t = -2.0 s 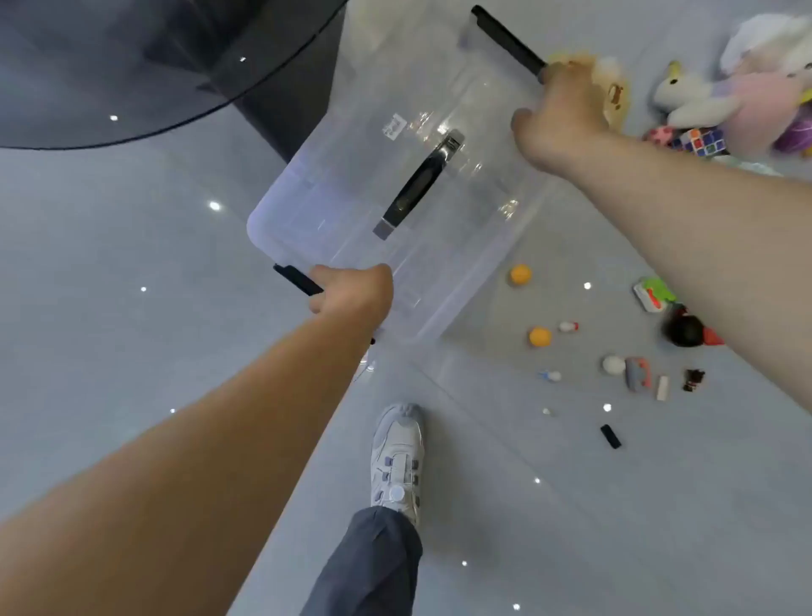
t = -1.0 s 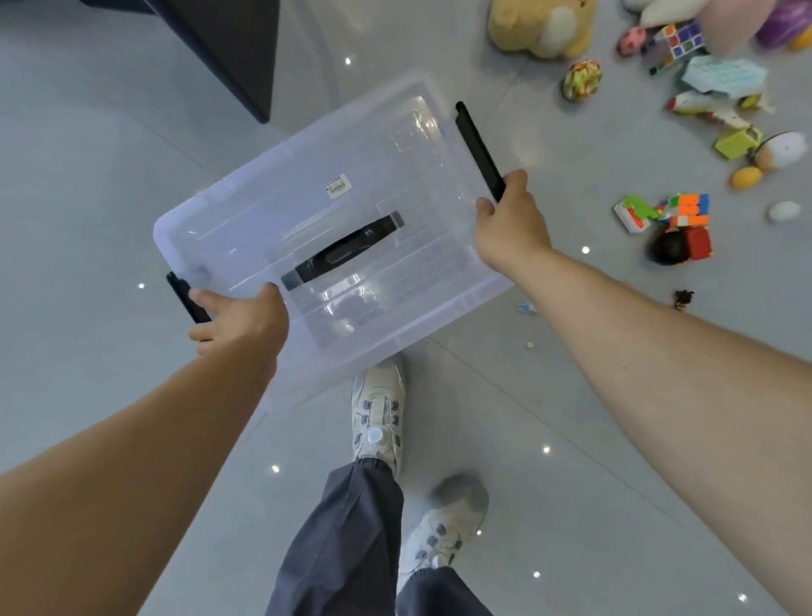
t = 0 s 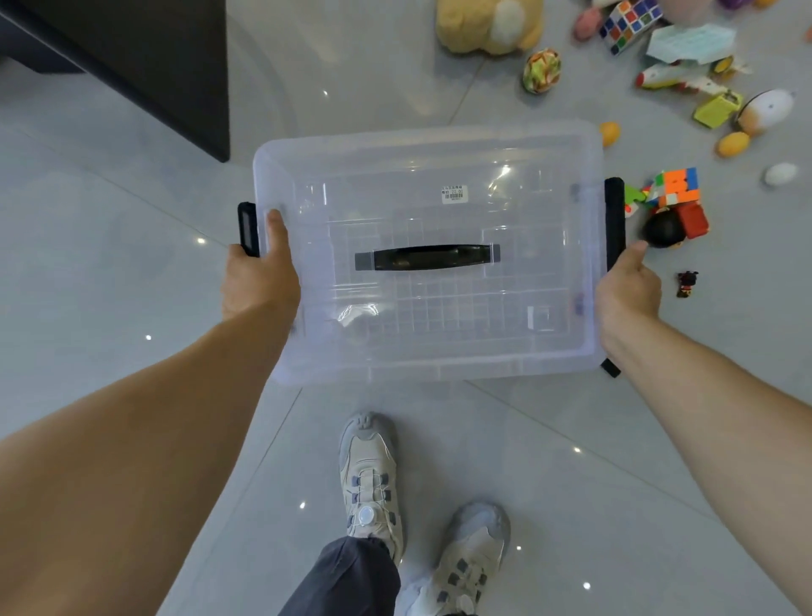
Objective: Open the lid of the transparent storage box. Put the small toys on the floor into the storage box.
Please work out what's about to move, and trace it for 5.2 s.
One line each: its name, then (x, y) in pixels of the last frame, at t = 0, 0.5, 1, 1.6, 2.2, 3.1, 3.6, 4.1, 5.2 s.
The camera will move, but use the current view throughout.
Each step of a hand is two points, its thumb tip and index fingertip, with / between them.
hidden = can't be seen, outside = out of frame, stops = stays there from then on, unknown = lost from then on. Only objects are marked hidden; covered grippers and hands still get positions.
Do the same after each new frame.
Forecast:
transparent storage box: (429, 260) (468, 245) stops
clear lid with black handle: (429, 257) (433, 256) (469, 250) (353, 172) (327, 108) stops
small white egg-shaped ball: (595, 284) (595, 284) (595, 284) (595, 284) (595, 284) (595, 284) (595, 284) (595, 284) (687, 284)
gray and orange toy: (625, 290) (625, 290) (625, 290) (625, 290) (625, 290) (625, 290) (625, 290) (622, 287) (735, 248)
left hand: (268, 214)/(268, 255) (278, 234)/(273, 261) (300, 236)/(300, 256) (242, 221)/(228, 228) (266, 216)/(273, 226) (516, 306)/(489, 294) (684, 430)/(660, 408) (604, 331)/(575, 285) (712, 308)/(707, 280)
right hand: (639, 242)/(597, 277) (585, 238)/(595, 261) (663, 222)/(666, 240) (425, 162)/(441, 190) (356, 112)/(354, 140) (747, 400)/(739, 398) (740, 424)/(730, 395) (619, 301)/(633, 273) (738, 270)/(733, 254)

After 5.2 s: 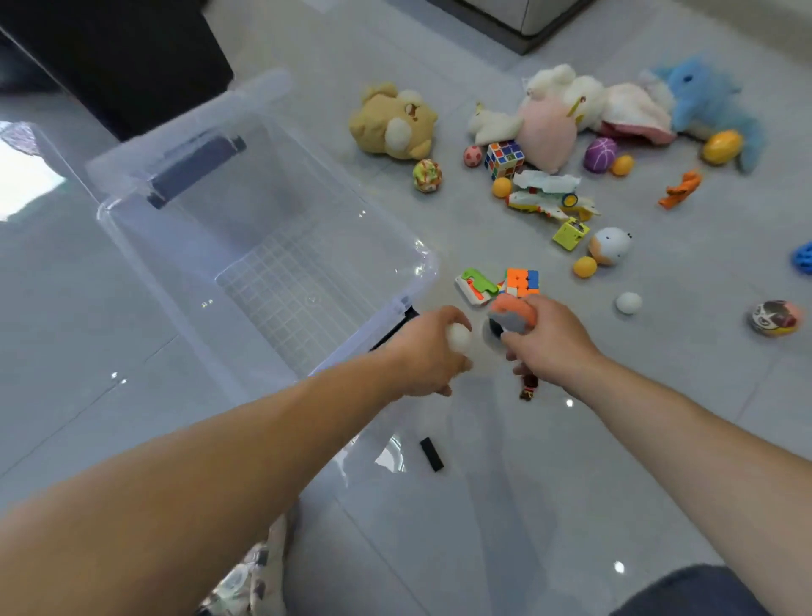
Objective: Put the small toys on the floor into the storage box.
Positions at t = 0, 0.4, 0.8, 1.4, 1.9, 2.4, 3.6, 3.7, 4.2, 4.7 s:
small white egg-shaped ball: (458, 337) (285, 274) (274, 278) (259, 283) stops
gray and orange toy: (510, 314) (338, 255) (366, 326) hidden hidden hidden hidden hidden hidden hidden
orange ping-pong ball: (339, 410) (339, 410) (339, 410) hidden hidden hidden hidden (319, 345) (255, 291) (255, 291)
flat black block: (431, 453) (431, 453) (431, 453) (431, 453) (431, 453) (438, 455) (311, 359) hidden hidden hidden
tiny black and red figurine: (528, 387) (528, 387) (528, 387) (528, 387) (529, 382) (530, 377) (357, 309) (356, 307) (349, 299) (349, 299)
tiny yellowish bead: hidden hidden hidden hidden (463, 498) (463, 498) (463, 498) (463, 498) (463, 498) (475, 486)
left hand: (466, 358)/(468, 330) (296, 296)/(283, 278) (321, 356)/(319, 326) (390, 413)/(371, 445) (361, 442)/(367, 409) (449, 466)/(430, 432) (327, 357)/(318, 337) (327, 353)/(313, 328) (488, 475)/(488, 453) (467, 481)/(468, 479)
right hand: (509, 334)/(503, 316) (358, 255)/(345, 248) (374, 313)/(369, 303) (479, 308)/(471, 305) (440, 355)/(429, 345) (520, 377)/(546, 360) (352, 295)/(337, 287) (344, 282)/(337, 277) (540, 300)/(529, 303) (578, 379)/(569, 382)

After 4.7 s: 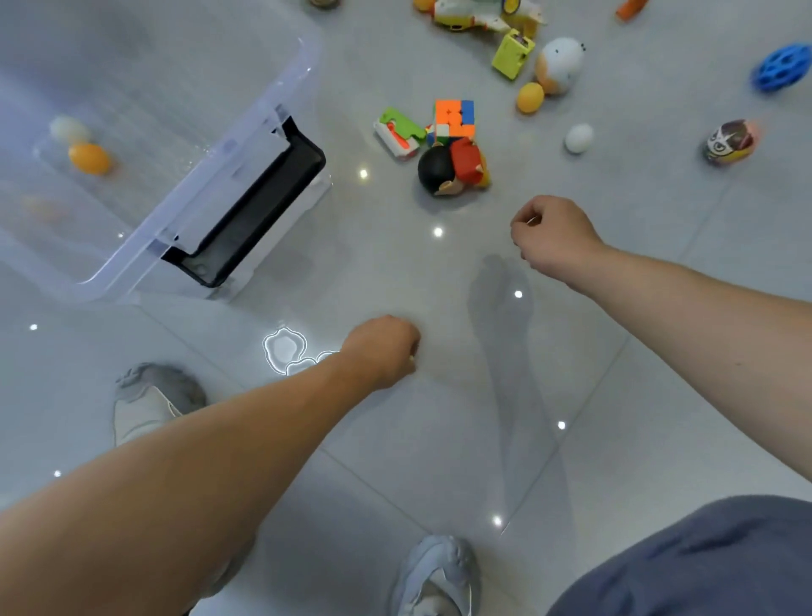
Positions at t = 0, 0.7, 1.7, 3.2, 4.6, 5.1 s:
green and white toy gun: (398, 132) (405, 134) outside hidden hidden hidden
bright stickerless puzzle cube: (453, 119) (453, 115) outside hidden (250, 138) (250, 138)
black-haired doll in red: (452, 168) (440, 169) outside hidden hidden hidden
small white ball: (579, 138) (579, 138) (579, 138) hidden (564, 50) (587, 8)
left hand: (404, 358)/(405, 356) (385, 175)/(377, 96) outside outside (518, 100)/(517, 75) (526, 99)/(527, 82)
right hand: (521, 225)/(511, 231) (433, 206)/(422, 106) outside (605, 39)/(598, 13) (538, 91)/(532, 80) (558, 33)/(548, 58)

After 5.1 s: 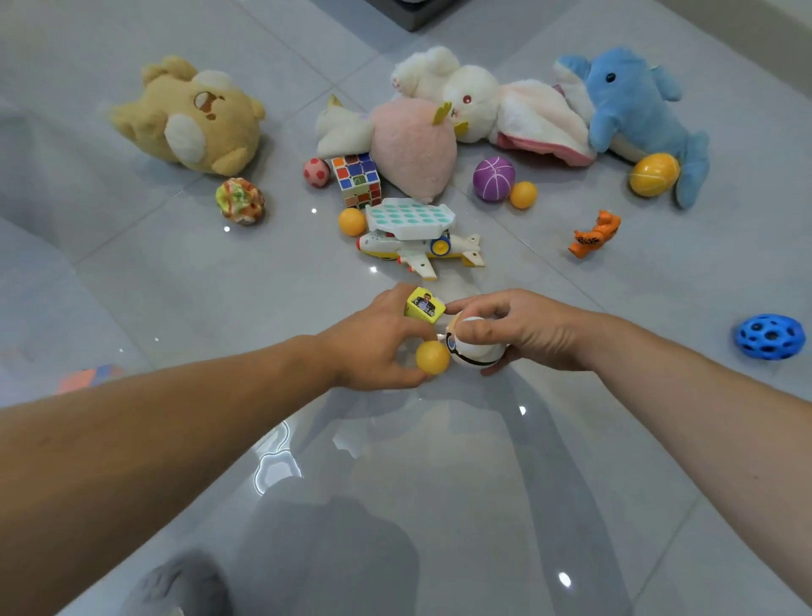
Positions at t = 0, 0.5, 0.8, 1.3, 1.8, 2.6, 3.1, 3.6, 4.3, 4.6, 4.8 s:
small white ball: (475, 337) outside outside hidden hidden hidden hidden hidden hidden hidden hidden
small yellow-orange egg: (433, 357) outside outside outside hidden hidden hidden hidden hidden hidden hidden
lime green box toy: (425, 305) outside outside outside outside stops
round white character toy: (471, 345) outside outside outside (38, 427) stops
white toy airplane: (419, 249) (419, 249) (419, 249) (419, 249) (419, 249) (397, 252) (388, 254) outside (4, 453) (21, 416) (21, 416)
white toy with teal dots: (409, 217) (409, 217) (409, 217) (409, 217) (409, 217) (399, 225) (398, 226) outside (29, 385) outside outside
orange ping-pong ball: (353, 222) (353, 222) (353, 222) (353, 222) (353, 222) (354, 218) (142, 252) outside outside outside outside
left hand: (433, 374)/(443, 344) outside outside (3, 566)/outside outside (358, 216)/(348, 210) (326, 197)/(324, 217) outside outside outside outside
right hand: (451, 340)/(451, 347) outside outside (37, 505)/(68, 431) outside (399, 267)/(404, 208) (396, 274)/(401, 211) outside outside outside (151, 260)/(155, 254)

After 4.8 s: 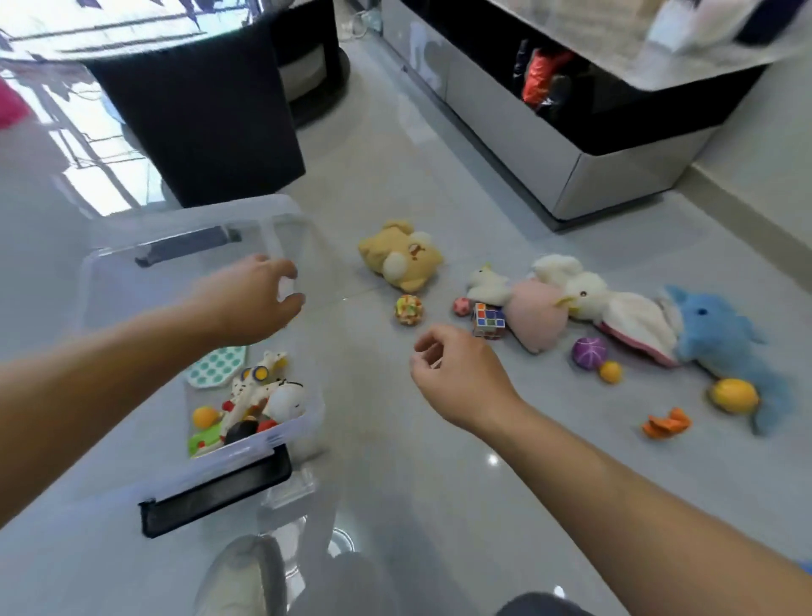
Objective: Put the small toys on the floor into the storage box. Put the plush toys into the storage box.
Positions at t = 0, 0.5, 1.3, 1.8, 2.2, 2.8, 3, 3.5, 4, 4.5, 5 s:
multicolored woven ball: (409, 309) (419, 307) (420, 292) (186, 304) (199, 402) hidden hidden hidden hidden (177, 295) hidden
Rubik's cube with white edges: (488, 320) (483, 309) (456, 332) (260, 301) hidden hidden hidden hidden hidden (195, 367) (195, 367)
small pink soccer ball: (462, 306) (462, 306) (469, 303) (243, 252) (233, 351) hidden hidden hidden hidden hidden hidden
yellow dog plush: (400, 255) (400, 255) (400, 255) (400, 255) (400, 255) (400, 255) (400, 255) (400, 255) (431, 239) (162, 241) (182, 299)
pink and white goose plush: (523, 306) (523, 306) (523, 306) (523, 306) (523, 306) (523, 306) (523, 306) (511, 314) (485, 279) (253, 237) (239, 335)
left hand: (305, 296)/(293, 276) (422, 319)/(415, 292) (426, 295)/(408, 278) (202, 313)/(185, 289) (191, 385)/(178, 360) (326, 247)/(312, 232) (412, 266)/(399, 242) (407, 284)/(416, 242) (443, 245)/(424, 210) (170, 218)/(139, 190) (192, 301)/(187, 277)
right hand: (416, 356)/(413, 352) (463, 324)/(469, 297) (443, 327)/(449, 306) (229, 315)/(220, 266) (229, 407)/(223, 367) (374, 293)/(372, 298) (469, 300)/(469, 289) (501, 313)/(505, 295) (479, 268)/(491, 250) (225, 216)/(246, 196) (218, 311)/(238, 276)

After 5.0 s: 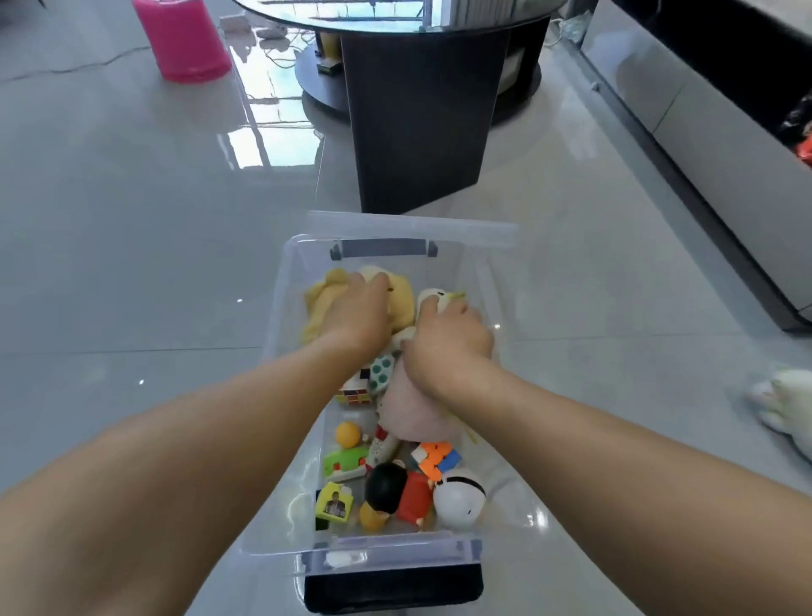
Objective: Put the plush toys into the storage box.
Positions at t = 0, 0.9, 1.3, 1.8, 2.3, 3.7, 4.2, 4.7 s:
yellow dog plush: (355, 302) (361, 326) (361, 326) (361, 326) (361, 326) (361, 326) (361, 326) hidden
pink and white goose plush: (425, 375) (440, 353) (440, 353) (440, 353) (440, 353) (440, 353) (440, 353) hidden
purple mini basketball: outside outside outside outside outside (338, 375) (414, 342) hidden
orange ping-pong ball: outside outside outside outside outside (365, 407) hidden hidden
orange tiger figure: outside outside outside outside hidden (433, 420) (506, 393) hidden
glossy yellow ball: outside outside outside outside outside (400, 457) hidden hidden
left hand: (381, 318)/(381, 289) (769, 360)/(739, 348) outside outside outside (374, 407)/(361, 396) (543, 404)/(497, 337) outside
right hand: (414, 342)/(440, 305) outside outside outside outside (393, 478)/(406, 422) (566, 542)/(558, 510) outside

